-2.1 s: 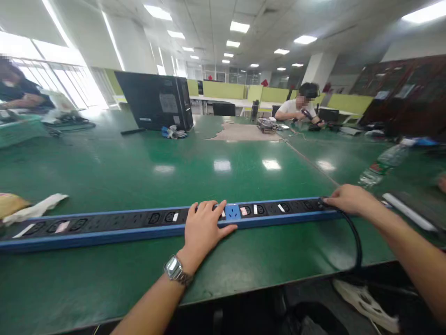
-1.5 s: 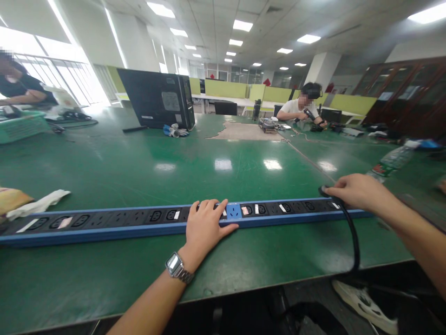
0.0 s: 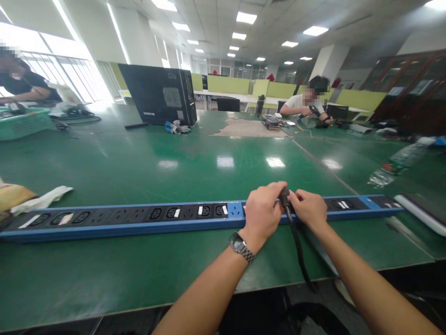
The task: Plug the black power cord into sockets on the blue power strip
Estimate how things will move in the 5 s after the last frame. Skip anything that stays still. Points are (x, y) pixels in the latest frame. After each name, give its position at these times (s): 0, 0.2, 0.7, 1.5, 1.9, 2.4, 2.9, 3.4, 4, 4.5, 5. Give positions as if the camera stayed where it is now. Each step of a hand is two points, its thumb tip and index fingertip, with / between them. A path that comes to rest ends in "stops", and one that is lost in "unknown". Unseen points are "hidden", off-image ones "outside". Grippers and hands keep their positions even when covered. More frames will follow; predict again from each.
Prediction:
black power cord: (296, 239) (227, 255) (231, 253) (244, 248) (164, 261) (172, 264) (177, 258) (234, 250) (243, 248) (241, 247) (352, 236)
left hand: (281, 197)/(284, 184) (237, 187)/(235, 174) (236, 207)/(238, 194) (236, 215)/(243, 200) (185, 197)/(185, 185) (189, 216)/(192, 201) (190, 218)/(192, 206) (228, 206)/(235, 195) (234, 212)/(240, 201) (239, 225)/(231, 201) (240, 224)/(232, 200)
right hand: (288, 191)/(296, 205) (288, 192)/(295, 206) (289, 193)/(295, 206) (290, 193)/(296, 206) (290, 194)/(296, 206) (289, 194)/(296, 206) (289, 194)/(295, 206) (290, 194)/(295, 206) (289, 193)/(294, 206) (257, 197)/(260, 197) (299, 169)/(296, 163)

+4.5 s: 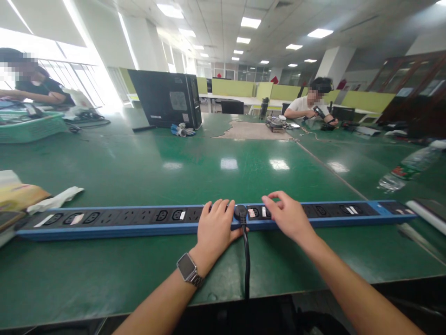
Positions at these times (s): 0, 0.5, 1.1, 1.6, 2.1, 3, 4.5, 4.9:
black power cord: (247, 251) (364, 243) (310, 251) (360, 239) (379, 248) hidden (238, 248) (239, 252)
left hand: (244, 228)/(236, 204) (246, 227)/(237, 203) (246, 228)/(237, 203) (246, 228)/(236, 203) (245, 227)/(236, 202) (245, 227)/(236, 203) (243, 181)/(240, 171) (240, 210)/(242, 200)
right hand: (263, 200)/(265, 200) (307, 173)/(303, 167) (284, 206)/(283, 206) (320, 177)/(320, 174) (334, 206)/(335, 205) unknown

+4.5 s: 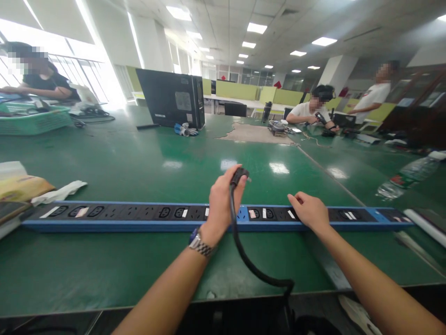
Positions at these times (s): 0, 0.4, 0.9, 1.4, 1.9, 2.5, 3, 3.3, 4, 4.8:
black power cord: (240, 248) (240, 253) (249, 255) (234, 244) (170, 259) (186, 259) (228, 256) (243, 253) (246, 256) (315, 251)
left hand: (247, 183)/(244, 173) (242, 211)/(244, 201) (242, 219)/(249, 209) (237, 195)/(235, 180) (197, 212)/(198, 199) (200, 220)/(201, 206) (233, 211)/(236, 199) (241, 215)/(246, 204) (240, 227)/(237, 205) (245, 229)/(236, 204)
right hand: (291, 196)/(295, 206) (290, 196)/(295, 207) (291, 198)/(295, 207) (291, 198)/(294, 207) (291, 198)/(295, 206) (292, 197)/(295, 206) (292, 198)/(294, 206) (292, 198)/(294, 206) (233, 212)/(241, 210) (286, 206)/(289, 208)

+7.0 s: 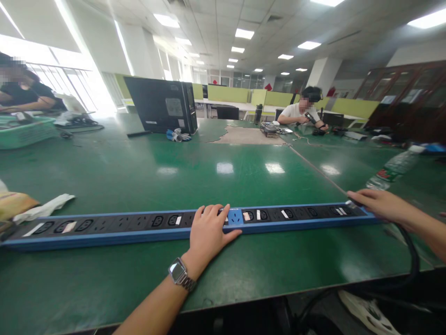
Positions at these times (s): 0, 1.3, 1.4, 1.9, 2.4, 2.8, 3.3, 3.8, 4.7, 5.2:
black power cord: hidden (311, 253) (310, 252) (299, 250) (244, 242) (233, 260) (242, 257) (166, 275) (230, 258) (244, 255)
left hand: (239, 229)/(230, 207) (239, 230)/(230, 207) (239, 230)/(230, 207) (267, 232)/(262, 206) (247, 177)/(244, 168) (235, 215)/(236, 203) (235, 213)/(238, 202) (187, 220)/(188, 206) (232, 215)/(236, 204) (236, 218)/(240, 207)

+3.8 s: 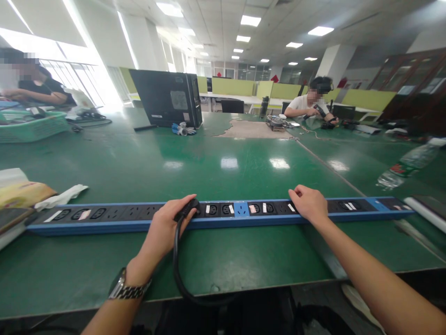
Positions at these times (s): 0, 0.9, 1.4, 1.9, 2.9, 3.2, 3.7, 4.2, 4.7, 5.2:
black power cord: (176, 262) (237, 249) (251, 247) (284, 245) (301, 245) (306, 244) (344, 242) (384, 253) (368, 253) (344, 246)
left hand: (194, 211)/(195, 198) (239, 208)/(242, 197) (242, 211)/(246, 200) (275, 210)/(276, 199) (285, 219)/(279, 205) (272, 224)/(268, 202) (274, 223)/(269, 201) (245, 221)/(231, 202) stops

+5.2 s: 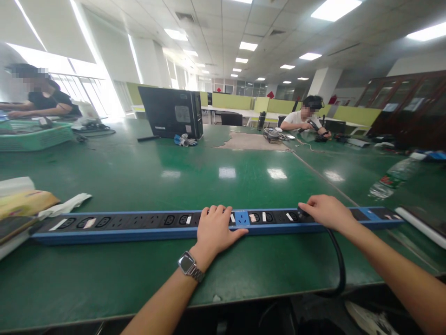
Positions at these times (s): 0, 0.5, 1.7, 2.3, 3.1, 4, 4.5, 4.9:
black power cord: (339, 253) (313, 253) (306, 253) (234, 258) (227, 254) (191, 263) (193, 263) (241, 257)
left hand: (246, 230)/(232, 212) (247, 231)/(232, 211) (288, 211)/(294, 203) (242, 216)/(242, 205) (226, 207)/(226, 191) (200, 226)/(202, 213) (198, 222)/(199, 210) (239, 216)/(241, 206)
right hand: (299, 204)/(307, 214) (279, 207)/(285, 211) (292, 201)/(294, 209) stops

